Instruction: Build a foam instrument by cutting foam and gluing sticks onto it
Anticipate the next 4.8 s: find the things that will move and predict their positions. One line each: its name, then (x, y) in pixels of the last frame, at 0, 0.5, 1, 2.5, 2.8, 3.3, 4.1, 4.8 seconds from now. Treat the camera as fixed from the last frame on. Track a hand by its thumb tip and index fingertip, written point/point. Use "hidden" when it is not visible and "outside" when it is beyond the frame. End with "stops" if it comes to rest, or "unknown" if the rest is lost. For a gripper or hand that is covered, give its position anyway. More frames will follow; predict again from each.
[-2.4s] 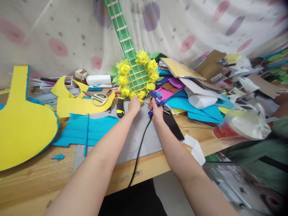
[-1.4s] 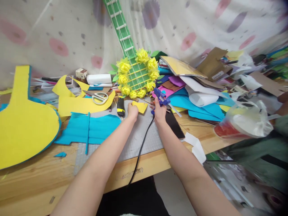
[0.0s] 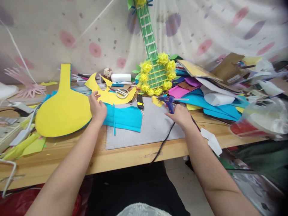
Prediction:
blue paper-wrapped stick: (114, 120) (114, 120) (111, 124) (98, 115) (108, 107) (123, 105) stops
white-handled scissors: (120, 92) (120, 92) (120, 92) (117, 89) (130, 102) (131, 107) stops
left hand: (103, 101)/(101, 92) (104, 109)/(103, 113) (105, 108)/(106, 107) (104, 97)/(106, 98) (115, 99)/(117, 104) (123, 104)/(123, 106) (121, 106)/(122, 111) (119, 106)/(122, 110)
right hand: (164, 113)/(171, 110) (116, 115)/(121, 116) (109, 120)/(113, 122) (118, 93)/(119, 92) (126, 107)/(129, 102) (130, 115)/(133, 109) (130, 114)/(134, 110) (130, 112)/(134, 110)

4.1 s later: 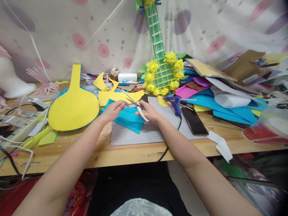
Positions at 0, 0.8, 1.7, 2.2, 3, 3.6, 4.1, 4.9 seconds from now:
blue paper-wrapped stick: (128, 105) (127, 105) (127, 105) (126, 105) (128, 103) (106, 101) (106, 100) (127, 105)
left hand: (126, 105)/(127, 109) (125, 104)/(127, 108) (125, 104)/(125, 107) (124, 104)/(125, 107) (125, 100)/(125, 104) (90, 93)/(90, 96) (100, 94)/(100, 92) (125, 105)/(125, 108)
right hand: (135, 113)/(139, 109) (134, 110)/(139, 109) (132, 114)/(136, 110) (132, 112)/(138, 110) (135, 109)/(141, 109) (134, 107)/(135, 107) (134, 110)/(137, 107) (132, 118)/(135, 111)

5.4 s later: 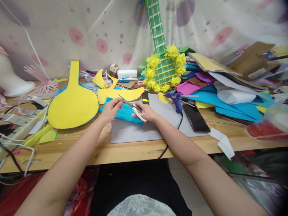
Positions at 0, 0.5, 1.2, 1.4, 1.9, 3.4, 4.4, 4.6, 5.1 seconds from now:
blue paper-wrapped stick: (125, 103) (125, 103) (127, 103) (127, 103) (125, 103) (124, 102) (124, 103) (125, 103) (102, 114)
white-handled scissors: (133, 107) (135, 106) (135, 105) (136, 105) (134, 106) (134, 106) (133, 106) (133, 106) (152, 100)
left hand: (122, 102)/(121, 108) (123, 100)/(123, 106) (124, 102)/(124, 104) (124, 105)/(124, 105) (124, 103)/(123, 107) (123, 103)/(123, 103) (123, 103)/(122, 103) (123, 103)/(121, 104) (129, 104)/(127, 109)
right hand: (131, 116)/(135, 110) (132, 115)/(136, 109) (132, 114)/(138, 108) (133, 113)/(137, 107) (132, 115)/(136, 109) (132, 115)/(136, 108) (131, 113)/(137, 108) (131, 112)/(137, 108) (152, 101)/(156, 101)

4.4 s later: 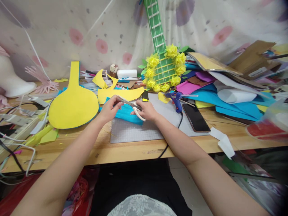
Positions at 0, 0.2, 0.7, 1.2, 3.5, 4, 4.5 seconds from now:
blue paper-wrapped stick: (124, 103) (125, 103) (102, 114) (114, 112) (134, 91) (134, 93) (134, 93)
white-handled scissors: (133, 106) (133, 106) (152, 99) (151, 101) (156, 103) stops
pointed curved yellow foam offcut: (101, 80) (101, 80) (101, 80) (101, 80) (100, 76) (84, 82) (61, 90)
left hand: (123, 103)/(122, 103) (123, 103)/(121, 104) (129, 104)/(127, 109) (138, 114)/(138, 113) (103, 77)/(99, 77) unknown
right hand: (130, 113)/(137, 108) (131, 112)/(137, 108) (152, 101)/(156, 101) (147, 99)/(148, 98) (138, 100)/(138, 101) stops

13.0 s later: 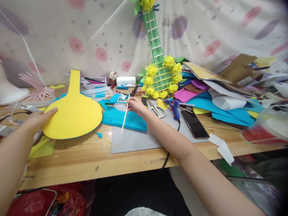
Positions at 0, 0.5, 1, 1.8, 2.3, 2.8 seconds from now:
yellow foam guitar body: (73, 113) (100, 101) (122, 109) stops
bare wooden stick: (126, 114) (132, 100) (129, 111) (125, 112) (124, 113) (123, 113)
left hand: (60, 112)/(55, 116) (78, 100)/(79, 102) (99, 106)/(101, 107) (115, 115)/(114, 115) (111, 113)/(106, 107) (88, 106)/(92, 107)
right hand: (127, 101)/(128, 101) (142, 95)/(146, 94) (140, 106)/(144, 105) (139, 109)/(136, 108) (138, 109)/(137, 110) (137, 110)/(136, 111)

